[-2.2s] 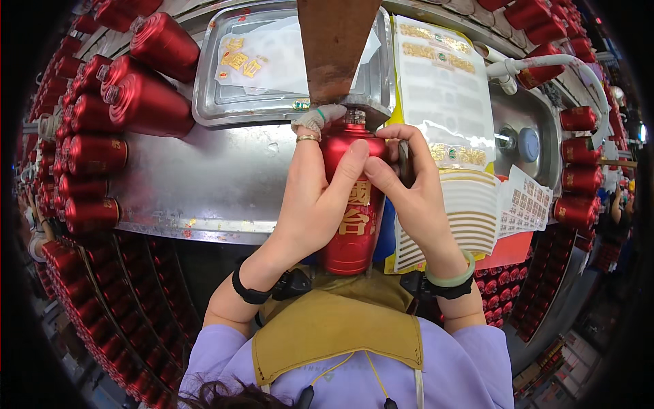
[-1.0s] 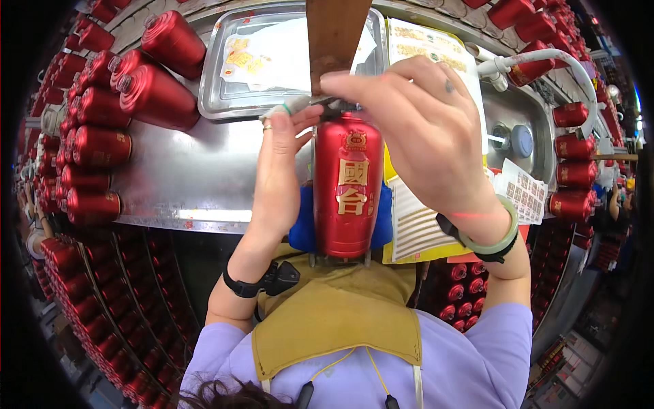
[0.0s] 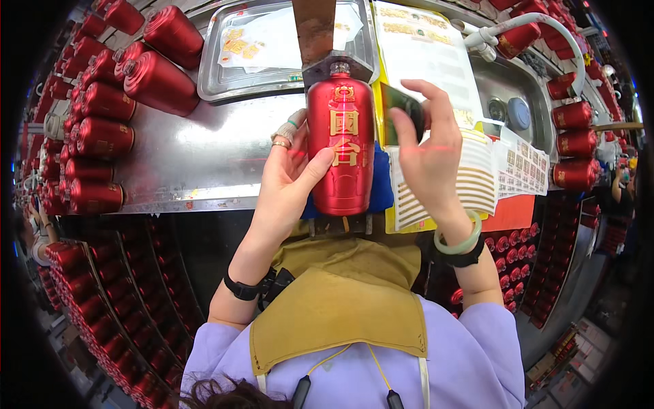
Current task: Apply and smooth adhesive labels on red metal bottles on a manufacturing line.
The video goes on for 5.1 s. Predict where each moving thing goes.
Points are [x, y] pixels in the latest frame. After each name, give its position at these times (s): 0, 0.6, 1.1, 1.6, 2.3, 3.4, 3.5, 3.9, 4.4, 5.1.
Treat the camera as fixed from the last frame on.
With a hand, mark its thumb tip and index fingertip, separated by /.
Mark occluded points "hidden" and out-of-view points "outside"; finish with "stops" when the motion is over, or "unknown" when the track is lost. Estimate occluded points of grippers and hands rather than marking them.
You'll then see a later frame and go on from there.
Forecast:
dark green scraper card: [402, 112] [433, 136] [411, 159] [396, 172] [393, 170] [340, 130] [371, 109] [435, 70] [441, 77] [459, 97]
gold patterned label with green emblem: hidden hidden hidden hidden hidden hidden hidden hidden [435, 66] [398, 133]
left hand: [324, 145]/[309, 111] [337, 167]/[311, 110] [328, 170]/[321, 121] [330, 160]/[333, 129] [328, 167]/[329, 133] [358, 155]/[318, 108] [358, 160]/[313, 108] [367, 205]/[358, 145] [305, 179]/[297, 123] [294, 101]/[358, 63]
right hand: [394, 116]/[402, 93] [394, 125]/[405, 110] [372, 151]/[381, 140] [352, 169]/[358, 149] [359, 174]/[363, 162] [366, 130]/[349, 111] [379, 113]/[355, 93] [429, 73]/[425, 62] [460, 92]/[457, 82] [408, 100]/[424, 110]

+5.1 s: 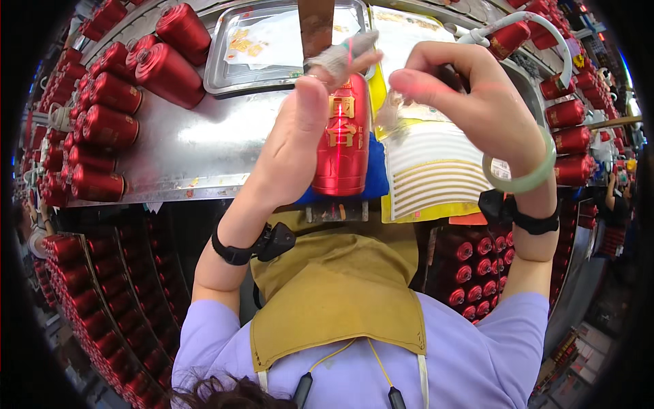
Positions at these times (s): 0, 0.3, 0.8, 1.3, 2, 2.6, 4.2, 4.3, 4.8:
dark green scraper card: [448, 80] [432, 158] [404, 167] [401, 165] [401, 163] [400, 164] [405, 161] [403, 169] [399, 172]
gold patterned label with green emblem: [392, 115] [350, 169] [344, 166] [343, 164] [343, 164] [343, 165] [347, 166] stops
left hand: [299, 72]/[355, 52] [316, 160]/[325, 134] [311, 153]/[308, 131] [310, 158]/[304, 136] stops
right hand: [400, 83]/[416, 95] [385, 164]/[395, 165] [369, 165]/[378, 165] [369, 162]/[373, 164] [368, 161]/[372, 163] [367, 161]/[372, 163] [375, 174]/[385, 138] [364, 183]/[380, 141] [350, 193]/[382, 126]

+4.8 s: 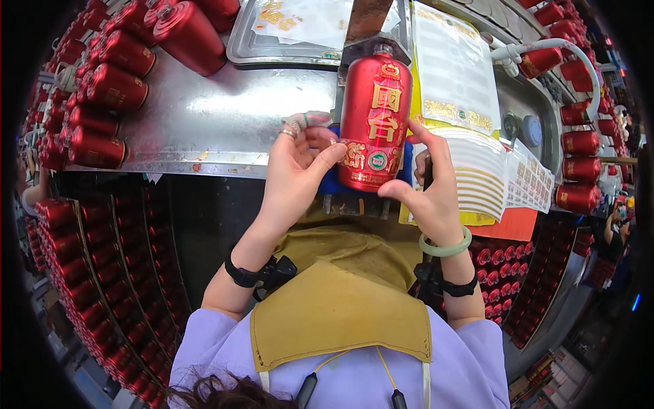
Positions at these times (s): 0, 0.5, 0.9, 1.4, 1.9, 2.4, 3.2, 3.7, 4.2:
dark green scraper card: [427, 174] hidden hidden hidden [422, 159] [423, 159] [424, 161] [344, 215] [392, 153]
gold patterned label with green emblem: [377, 161] [383, 161] [368, 155] [362, 156] [362, 156] [369, 159] [364, 159] [382, 159] [363, 155]
left hand: [339, 146]/[331, 120] [367, 201]/[345, 148] [360, 182]/[353, 135] [353, 179]/[348, 140] [372, 184]/[401, 155] [357, 177]/[347, 120] [358, 183]/[382, 174] [351, 176]/[337, 116] [356, 175]/[337, 113]
right hand: [375, 188]/[415, 124] [361, 185]/[411, 120] [371, 176]/[409, 116] [375, 161]/[400, 124] [428, 145]/[429, 124] [434, 147]/[437, 133] [435, 149]/[436, 133] [379, 222]/[362, 215] [405, 176]/[399, 166]

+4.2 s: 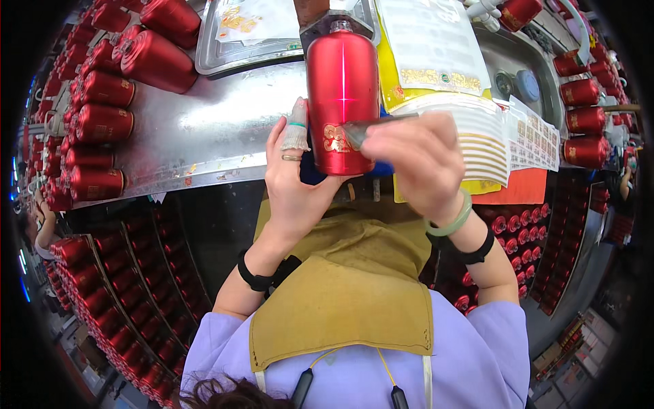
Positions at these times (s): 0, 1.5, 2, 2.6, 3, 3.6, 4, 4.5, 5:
dark green scraper card: [363, 131] [322, 174] [325, 176] [342, 159] [331, 203] [377, 149] [371, 157] [412, 137] [345, 116]
gold patterned label with green emblem: [340, 138] [330, 137] [335, 141] [334, 137] [334, 139] [329, 140] [332, 141] [343, 138] [353, 142]
left hand: [339, 161]/[301, 102] [343, 165]/[290, 99] [347, 167]/[297, 102] [340, 162]/[290, 101] [333, 163]/[291, 105] [334, 163]/[298, 114] [328, 168]/[323, 145] [334, 161]/[346, 131] [334, 163]/[308, 116]
right hand: [384, 152]/[371, 143] [358, 172]/[346, 165] [360, 165]/[349, 159] [367, 165]/[353, 159] [353, 195]/[344, 185] [384, 133]/[396, 116] [386, 136]/[397, 121] [422, 123]/[425, 113] [362, 97]/[353, 76]

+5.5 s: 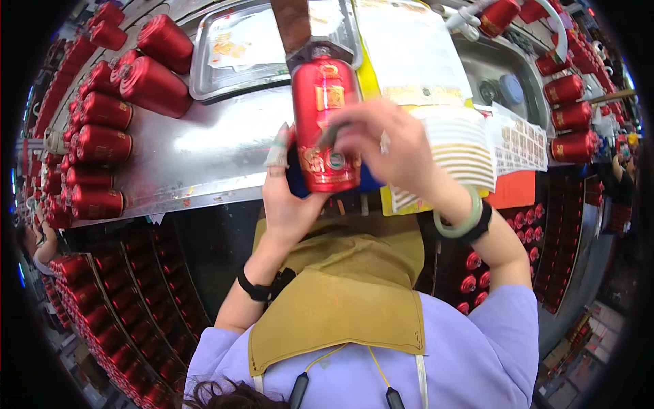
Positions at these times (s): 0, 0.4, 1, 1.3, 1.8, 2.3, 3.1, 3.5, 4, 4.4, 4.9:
dark green scraper card: [331, 135] [429, 142] [423, 167] [417, 185] [394, 189] [393, 189] [393, 187] [403, 187] stops
gold patterned label with green emblem: [334, 161] [336, 154] [343, 149] [337, 148] [337, 151] [337, 151] [337, 152] [334, 154] [344, 153] [332, 156] [313, 157]
thin gold strip label: hidden hidden [422, 152] [363, 179] [343, 182] [342, 183] [341, 184] [340, 185] [340, 183] [344, 184] [346, 184]
right hand: [355, 136]/[349, 122] [409, 144]/[430, 139] [433, 149]/[434, 143] [383, 174]/[390, 171] [358, 181]/[366, 181] [353, 182]/[364, 183] [352, 181]/[362, 182] [367, 183]/[375, 182] [373, 181]/[381, 180] stops

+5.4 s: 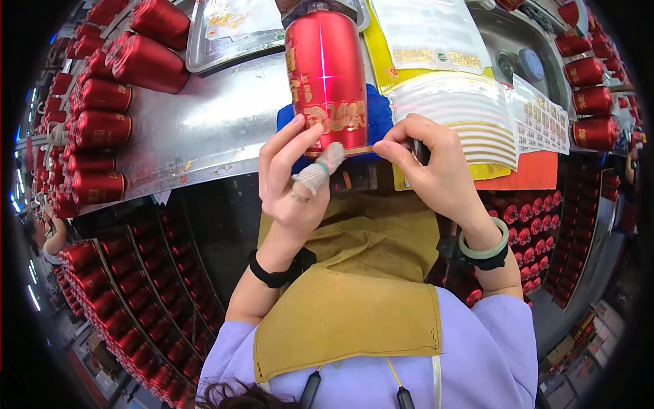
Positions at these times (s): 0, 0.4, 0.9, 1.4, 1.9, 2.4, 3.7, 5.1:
dark green scraper card: [420, 152] [419, 152] [417, 151] [405, 152] [394, 145] [396, 146] [401, 127] hidden
gold patterned label with green emblem: [331, 117] [318, 119] [339, 116] [361, 113] [346, 115] [346, 117] [334, 119] [348, 121]
thin gold strip label: [354, 151] [332, 155] [349, 153] [346, 153] [330, 155] [344, 154] [338, 151] [333, 157]
left hand: [325, 148]/[311, 133] [328, 153]/[319, 140] [317, 152]/[304, 138] [324, 158]/[297, 140] [317, 151]/[308, 144] [320, 156]/[302, 139] [313, 157]/[295, 134] [330, 150]/[288, 87]
right hand: [378, 149]/[391, 148] [379, 147]/[391, 148] [373, 148]/[386, 146] [363, 148]/[377, 146] [349, 146]/[369, 144] [351, 141]/[365, 148] [401, 109]/[403, 96] [519, 96]/[528, 87]

